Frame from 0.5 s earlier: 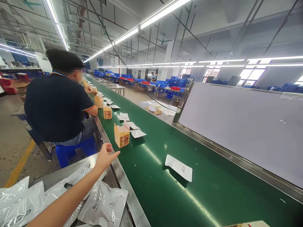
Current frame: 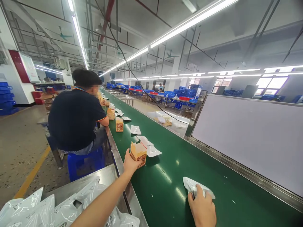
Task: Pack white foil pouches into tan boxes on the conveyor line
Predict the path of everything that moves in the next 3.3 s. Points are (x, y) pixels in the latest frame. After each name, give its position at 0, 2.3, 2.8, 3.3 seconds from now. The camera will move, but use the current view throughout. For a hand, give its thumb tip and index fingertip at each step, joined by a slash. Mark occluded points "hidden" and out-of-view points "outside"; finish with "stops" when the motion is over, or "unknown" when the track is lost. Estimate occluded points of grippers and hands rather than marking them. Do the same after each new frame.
white foil pouch: (153, 151) (179, 177) (168, 162) (137, 194)
right hand: (194, 190)/(198, 186) (163, 166)/(165, 168) (166, 147)/(164, 152) (140, 208)/(134, 179)

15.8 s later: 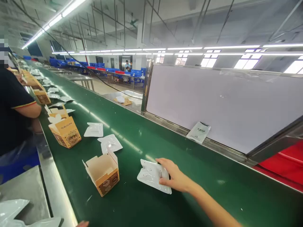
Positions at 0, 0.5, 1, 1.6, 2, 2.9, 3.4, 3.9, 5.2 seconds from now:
tan cardboard box: (103, 173) (119, 193) (142, 223) outside outside outside hidden hidden hidden
white foil pouch: (154, 175) (154, 210) outside outside outside hidden hidden hidden hidden
tan cardboard box: (66, 132) (66, 132) (66, 132) (66, 132) (66, 132) (100, 167) (109, 225) outside outside
white foil pouch: (110, 144) (110, 144) (110, 144) (110, 144) (110, 144) (143, 190) hidden hidden outside
tan cardboard box: (57, 114) (57, 114) (57, 114) (57, 114) (57, 114) (57, 114) (57, 114) (57, 114) (114, 157)
right hand: (160, 176)/(159, 159) (169, 216)/(163, 199) outside outside outside (157, 182)/(157, 172) outside outside (167, 197)/(173, 178)

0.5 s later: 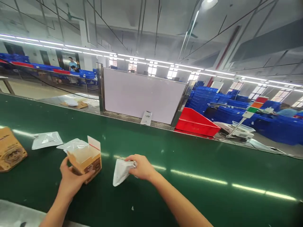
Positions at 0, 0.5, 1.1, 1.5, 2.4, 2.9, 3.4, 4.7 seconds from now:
tan cardboard box: (91, 178) (114, 183) (115, 183) (155, 168) (170, 165) hidden hidden hidden
white foil pouch: (122, 171) (115, 181) (145, 172) (158, 168) hidden hidden hidden hidden
tan cardboard box: (9, 150) (9, 150) (9, 150) (9, 150) (65, 162) (88, 187) (99, 187) (165, 166)
white foil pouch: (71, 146) (71, 146) (71, 146) (71, 146) (113, 155) (68, 186) hidden (174, 163)
tan cardboard box: outside outside outside outside outside outside outside (79, 156)
right hand: (132, 169)/(127, 161) (126, 189)/(118, 196) (109, 212)/(119, 199) (163, 176)/(158, 176) (122, 155)/(122, 150) (113, 182)/(105, 193) (98, 208)/(97, 195) (129, 158)/(133, 149)

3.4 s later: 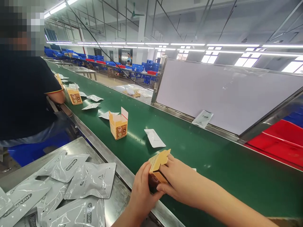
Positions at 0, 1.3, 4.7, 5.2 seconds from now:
tan cardboard box: (159, 170) (242, 190) hidden hidden
tan cardboard box: (118, 125) (137, 132) hidden hidden
white foil pouch: hidden hidden (154, 148) (149, 144)
left hand: (159, 185)/(151, 164) (138, 145)/(125, 128) (95, 138)/(84, 130) (107, 124)/(96, 113)
right hand: (158, 188)/(156, 176) (184, 156)/(186, 147) (156, 152)/(157, 145) unknown

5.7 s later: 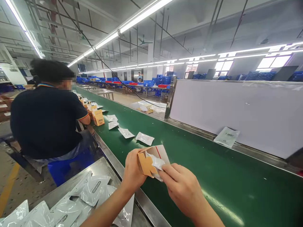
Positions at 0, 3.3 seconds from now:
left hand: (148, 166)/(142, 151) (133, 165)/(132, 149)
right hand: (167, 170)/(159, 174) (184, 163)/(178, 165)

